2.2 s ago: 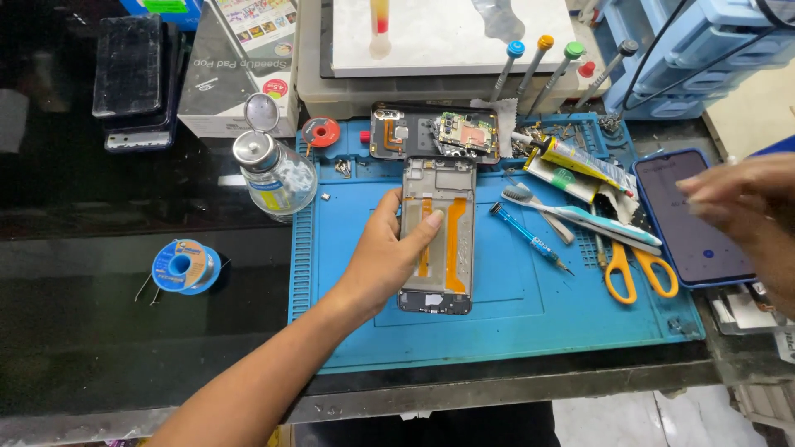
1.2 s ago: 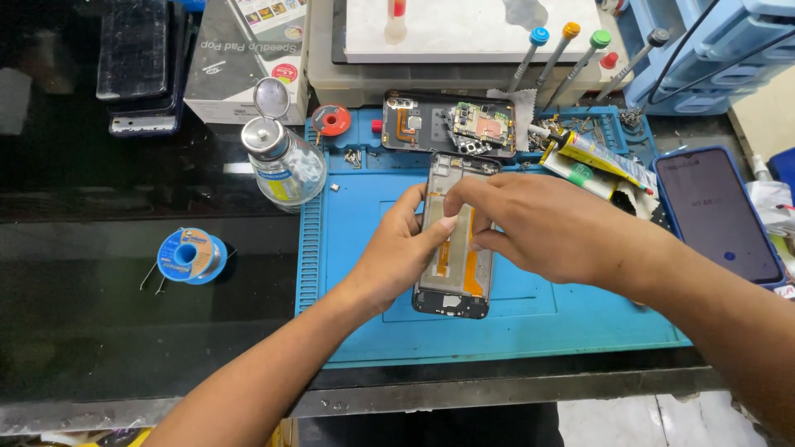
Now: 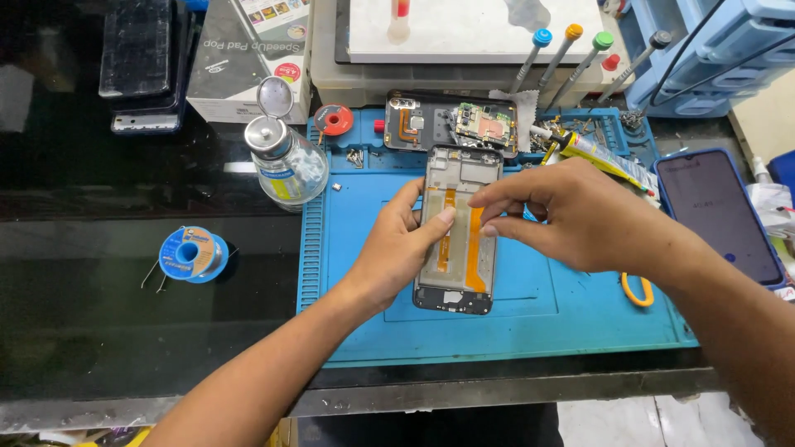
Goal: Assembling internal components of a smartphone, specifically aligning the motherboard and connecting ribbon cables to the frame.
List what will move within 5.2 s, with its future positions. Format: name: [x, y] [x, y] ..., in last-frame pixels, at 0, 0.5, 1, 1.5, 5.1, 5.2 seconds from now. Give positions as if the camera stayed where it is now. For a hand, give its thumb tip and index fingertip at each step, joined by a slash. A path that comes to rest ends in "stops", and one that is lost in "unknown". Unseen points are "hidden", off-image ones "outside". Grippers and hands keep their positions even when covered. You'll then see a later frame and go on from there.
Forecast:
smartphone frame with orange ribbon cables: [458, 231] [461, 219] [456, 220] [436, 212] [448, 223] [448, 228]
left hand: [452, 209]/[454, 183] [452, 204]/[453, 174] [451, 205]/[448, 176] [463, 209]/[426, 170] [478, 218]/[450, 191] [474, 222]/[450, 194]
right hand: [489, 229]/[468, 203] [478, 218]/[494, 148] [464, 230]/[470, 160] [466, 200]/[450, 172] unknown

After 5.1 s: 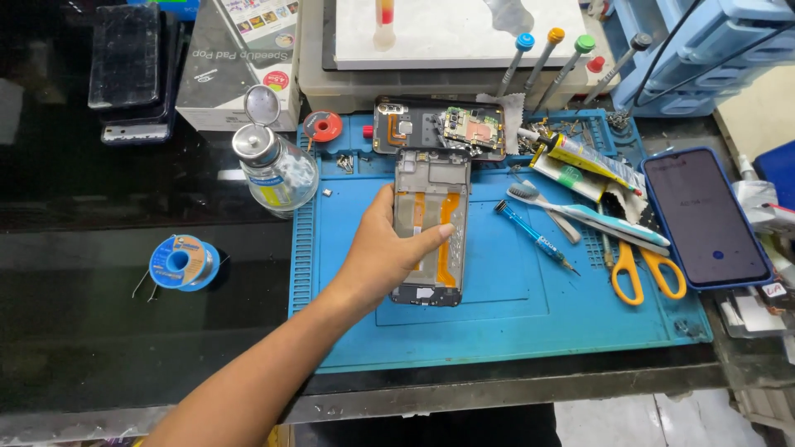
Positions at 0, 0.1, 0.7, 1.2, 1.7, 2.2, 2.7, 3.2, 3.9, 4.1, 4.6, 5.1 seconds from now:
left hand: [459, 222]/[432, 195] [455, 225]/[433, 198] [449, 235]/[433, 206] [449, 233]/[432, 205] [446, 226]/[430, 199] [442, 222]/[427, 190] stops

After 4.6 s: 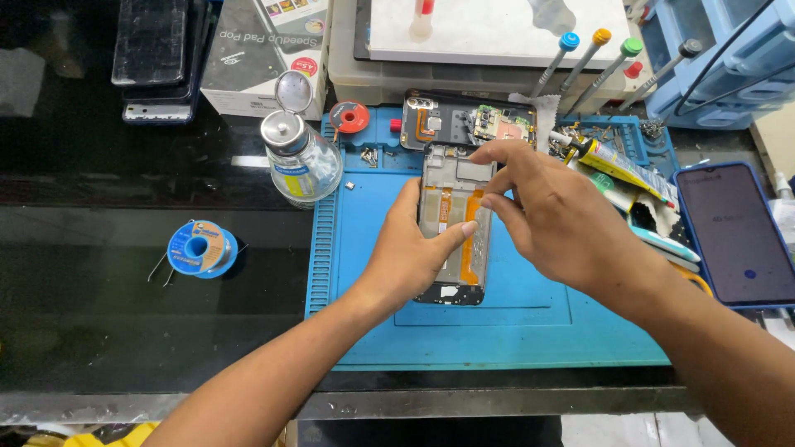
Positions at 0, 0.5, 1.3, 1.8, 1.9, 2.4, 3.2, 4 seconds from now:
left hand: [473, 222]/[455, 187] [472, 222]/[456, 190] [478, 222]/[460, 182] [485, 221]/[462, 179] [482, 218]/[458, 177] [488, 224]/[463, 182] [491, 226]/[463, 182] [457, 199]/[467, 189]
right hand: [490, 198]/[482, 163] [482, 204]/[472, 167] [500, 177]/[536, 96] [474, 192]/[467, 160] [481, 192]/[473, 155] [470, 196]/[481, 141] [481, 194]/[490, 144] [499, 191]/[479, 169]

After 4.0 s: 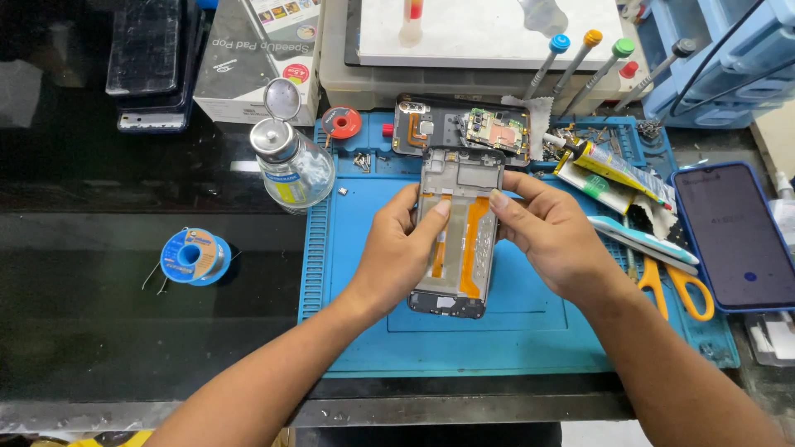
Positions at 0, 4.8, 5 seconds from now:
left hand: [448, 203]/[458, 193] [457, 205]/[447, 179] [459, 210]/[451, 175]

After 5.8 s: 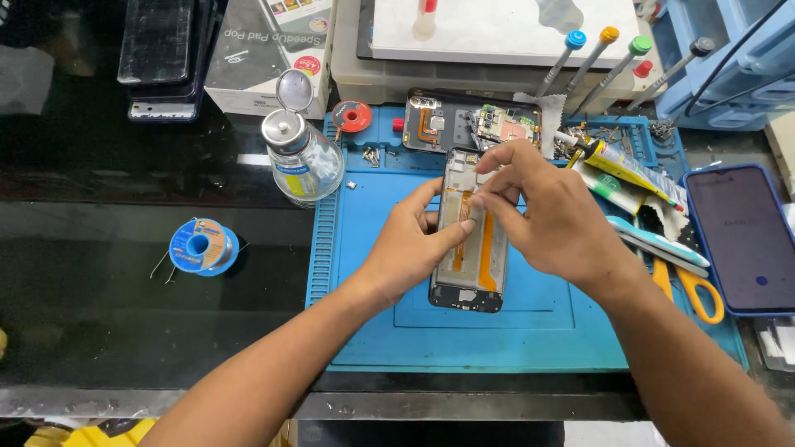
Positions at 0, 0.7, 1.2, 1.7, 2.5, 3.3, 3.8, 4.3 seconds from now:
smartphone frame with orange ribbon cables: [473, 231] [474, 229] [473, 226] [475, 222] [497, 230] [498, 235] [488, 229] [437, 184]
left hand: [472, 221]/[472, 183] [473, 220]/[474, 183] [472, 219]/[474, 174] [471, 218]/[472, 170] [496, 237]/[490, 174] [490, 243]/[487, 178] [485, 234]/[482, 184] [436, 175]/[413, 156]
right hand: [481, 200]/[482, 173] [476, 201]/[482, 180] [472, 200]/[472, 186] [480, 189]/[487, 146] [483, 220]/[483, 182] [483, 212]/[482, 184] [486, 204]/[486, 170] [537, 156]/[523, 169]

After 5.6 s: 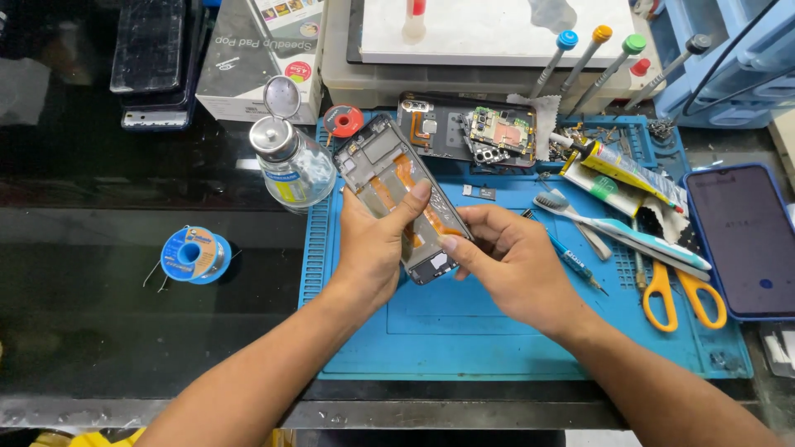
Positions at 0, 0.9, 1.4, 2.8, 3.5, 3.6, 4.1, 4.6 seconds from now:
smartphone frame with orange ribbon cables: [402, 199] [431, 197] [459, 195] [484, 205] [489, 213] [489, 212] [496, 229] [497, 228]
left hand: [431, 184]/[395, 166] [443, 188]/[421, 171] [463, 215]/[432, 162] [443, 196]/[408, 148] [447, 203]/[405, 162] [446, 205]/[404, 164] [467, 242]/[396, 185] [468, 241]/[399, 193]
right hand: [448, 242]/[444, 219] [468, 228]/[457, 201] [495, 203]/[475, 188] [527, 202]/[498, 192] [524, 211]/[493, 202] [523, 212]/[490, 204] [525, 218]/[490, 212] [524, 221]/[495, 220]

